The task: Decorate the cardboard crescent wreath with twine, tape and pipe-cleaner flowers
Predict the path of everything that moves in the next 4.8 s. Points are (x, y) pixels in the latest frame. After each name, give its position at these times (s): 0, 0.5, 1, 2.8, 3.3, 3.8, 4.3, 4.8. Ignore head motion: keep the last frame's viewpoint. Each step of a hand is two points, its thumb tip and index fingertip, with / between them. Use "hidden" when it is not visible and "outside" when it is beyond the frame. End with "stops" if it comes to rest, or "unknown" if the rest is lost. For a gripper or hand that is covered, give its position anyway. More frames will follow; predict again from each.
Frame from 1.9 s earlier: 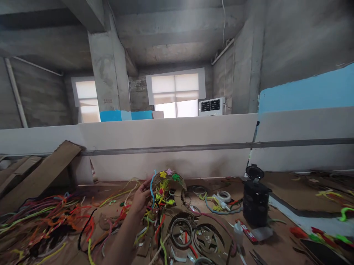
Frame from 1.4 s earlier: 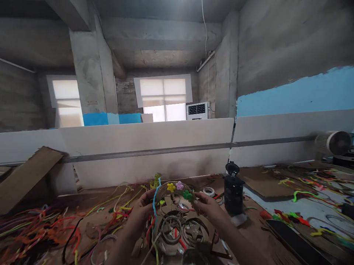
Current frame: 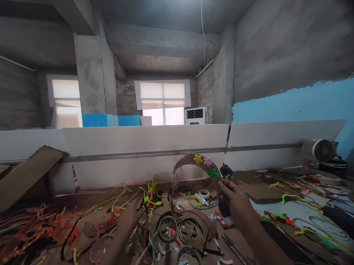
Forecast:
twine crescent with yellow, pink and green flowers: (199, 161) (186, 174) (180, 173) hidden hidden hidden hidden hidden
bunch of long coloured pipe cleaners: (147, 217) (146, 228) (146, 228) (148, 222) (149, 219) (150, 217) (149, 208) (157, 215)
plain cardboard crescent: hidden hidden hidden hidden hidden (165, 197) (172, 183) (170, 178)
left hand: (142, 209)/(142, 202) (155, 186)/(160, 187) (145, 192)/(149, 192) (147, 223)/(145, 231) unknown
right hand: (217, 182)/(218, 182) (207, 192)/(207, 193) (198, 192)/(199, 190) (186, 191)/(187, 189) (169, 207)/(170, 203) (174, 192)/(176, 192) (186, 193)/(188, 188) (189, 185)/(191, 182)

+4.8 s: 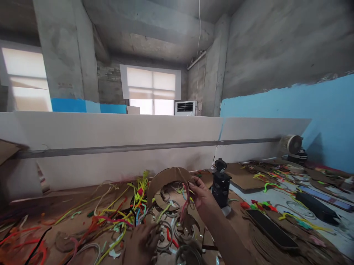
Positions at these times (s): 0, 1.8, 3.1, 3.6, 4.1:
bunch of long coloured pipe cleaners: (152, 219) (131, 234) stops
plain cardboard crescent: (168, 175) hidden (186, 212) hidden hidden
twine crescent with teal flowers: hidden hidden hidden (165, 190) (172, 182)
left hand: (156, 234)/(157, 226) (120, 208)/(127, 209) (114, 201)/(117, 200) (114, 204)/(117, 202) (121, 203)/(125, 203)
right hand: (190, 183)/(191, 179) (172, 228)/(167, 209) unknown

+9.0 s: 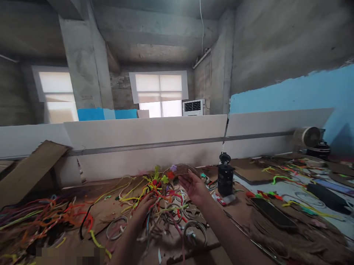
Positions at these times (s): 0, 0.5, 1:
bunch of long coloured pipe cleaners: (158, 206) (160, 212) (162, 217)
twine crescent with purple, orange and yellow flowers: (176, 170) (186, 175) (217, 200)
right hand: (187, 171)/(187, 173) (198, 178)/(198, 179) (237, 201)/(230, 197)

